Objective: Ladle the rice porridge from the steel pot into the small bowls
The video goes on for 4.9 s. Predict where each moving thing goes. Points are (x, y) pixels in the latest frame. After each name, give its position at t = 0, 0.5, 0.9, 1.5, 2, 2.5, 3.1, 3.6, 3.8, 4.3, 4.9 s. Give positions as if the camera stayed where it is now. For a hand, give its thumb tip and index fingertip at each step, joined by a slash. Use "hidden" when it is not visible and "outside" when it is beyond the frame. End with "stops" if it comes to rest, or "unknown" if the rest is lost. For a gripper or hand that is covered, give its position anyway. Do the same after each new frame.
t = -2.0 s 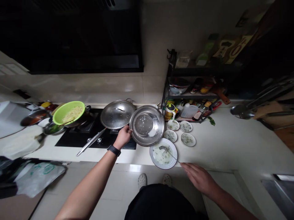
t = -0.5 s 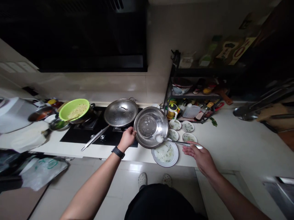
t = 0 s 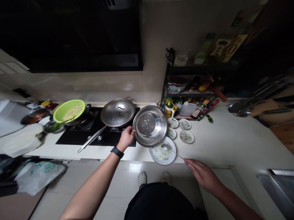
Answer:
shallow steel pot: (150, 126) (150, 128) (151, 127) (151, 127) (152, 126) (153, 126) (152, 125) (148, 122) (146, 120) (148, 119) (148, 118)
small steel ladle: (173, 152) (167, 137) (162, 127) (160, 127) (160, 137) (167, 129) (158, 135) (175, 145) (172, 150) (172, 152) (173, 147)
right hand: (190, 166)/(183, 160) (179, 147)/(173, 142) (170, 137)/(164, 132) (171, 140)/(163, 136) (171, 146)/(162, 144) (174, 138)/(170, 134) (172, 135)/(171, 136) (190, 154)/(185, 150) (190, 171)/(179, 165) (191, 174)/(178, 168) (187, 161)/(181, 155)

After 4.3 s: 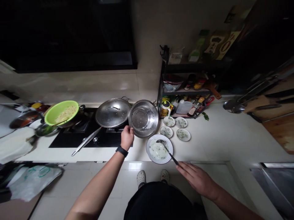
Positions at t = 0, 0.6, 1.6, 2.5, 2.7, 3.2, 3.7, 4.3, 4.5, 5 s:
small steel ladle: (168, 151) (169, 146) (169, 137) (166, 134) (166, 134) (195, 128) (191, 129) (155, 125) (155, 123) (156, 121)
large blue patterned bowl: (159, 149) (159, 149) (159, 149) (159, 149) (159, 149) (159, 150) (151, 144) (137, 127) (137, 126) (138, 123)
right hand: (187, 173)/(174, 168) (183, 159)/(177, 154) (182, 145)/(180, 143) (177, 139)/(177, 138) (177, 137)/(176, 137) (212, 135)/(210, 134) (204, 131)/(201, 131) (160, 122)/(160, 123) (159, 120)/(159, 122) (160, 119)/(160, 120)

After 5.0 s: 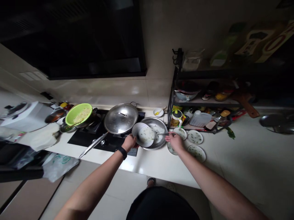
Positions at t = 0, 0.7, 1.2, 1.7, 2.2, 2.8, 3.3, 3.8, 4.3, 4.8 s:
small steel ladle: (163, 134) (160, 135) (159, 141) (158, 143) (157, 146) stops
large blue patterned bowl: (143, 134) (150, 126) (149, 126) (144, 130) (151, 128) (232, 159) (235, 159) (232, 154) stops
small white bowl: (172, 149) (172, 149) (172, 149) (172, 149) (172, 149) (172, 149) (172, 149) (172, 149) (176, 146) (180, 149)
left hand: (137, 136)/(136, 136) (140, 130)/(142, 123) (139, 130)/(141, 125) (134, 131)/(133, 127) (139, 129)/(140, 129) (219, 159)/(216, 157) (223, 162)/(221, 160) (182, 156)/(172, 143) (179, 153)/(171, 139) (183, 156)/(175, 140)
right hand: (168, 132)/(168, 133) (164, 145)/(160, 141) (165, 154)/(160, 150) (164, 158)/(160, 152) (167, 168)/(167, 156) (220, 218)/(211, 207) outside/(227, 217) (222, 209)/(212, 201) (222, 213)/(213, 203) (213, 209)/(206, 200)

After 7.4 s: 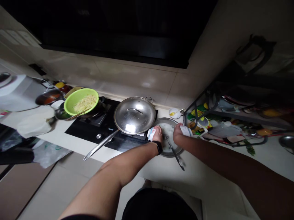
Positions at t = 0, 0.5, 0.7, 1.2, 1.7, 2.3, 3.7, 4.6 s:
small white bowl: (152, 134) (151, 134) (151, 134) (165, 139) (202, 164) (196, 169) stops
small white bowl: hidden (184, 133) (184, 134) (182, 141) (215, 171) (215, 181) (218, 182) (218, 182)
small white bowl: (215, 148) (215, 148) (215, 148) (215, 148) (215, 148) (215, 148) (214, 152) (209, 147)
left hand: (162, 138)/(164, 132) (165, 137)/(164, 131) (166, 138)/(165, 131) (168, 147)/(161, 131) (205, 171)/(196, 154) (199, 178)/(191, 160) (203, 156)/(195, 139) (197, 153)/(192, 135)

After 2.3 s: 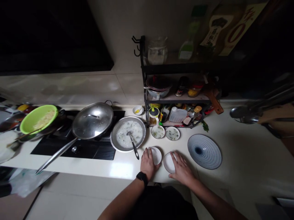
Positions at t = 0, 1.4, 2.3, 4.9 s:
small white bowl: (158, 132) (159, 135) (144, 134) hidden
small white bowl: (172, 133) (171, 137) (159, 133) (136, 126)
left hand: (158, 163)/(150, 148) (162, 143)/(155, 129) (147, 141)/(141, 126) unknown
right hand: (171, 172)/(171, 152) (168, 142)/(173, 129) (158, 140)/(160, 124) (135, 124)/(138, 117)

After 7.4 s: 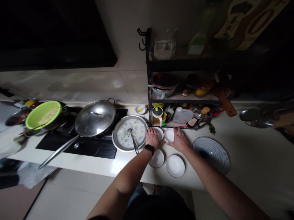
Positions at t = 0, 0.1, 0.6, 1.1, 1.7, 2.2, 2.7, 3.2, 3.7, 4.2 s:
small steel ladle: (134, 141) (134, 141) (134, 141) (134, 141) (132, 145) (136, 139) (141, 139) (138, 138) (137, 137) (139, 135)
small white bowl: (157, 158) (157, 158) (154, 155) (153, 150) stops
small white bowl: (175, 166) (175, 166) (172, 157) (170, 152) stops
left hand: (163, 142)/(154, 129) (161, 146)/(154, 136) (152, 159)/(154, 161) (145, 159)/(146, 160) (135, 154)/(136, 159) (114, 156)/(116, 164) (101, 179)/(99, 189) unknown
right hand: (169, 142)/(174, 130) (174, 147)/(178, 139) (178, 160)/(176, 161) (180, 163)/(178, 165) (142, 158)/(135, 152) (134, 144)/(133, 142) (146, 137)/(147, 139) (139, 139)/(141, 139) (137, 139)/(140, 138) (141, 136)/(143, 136)

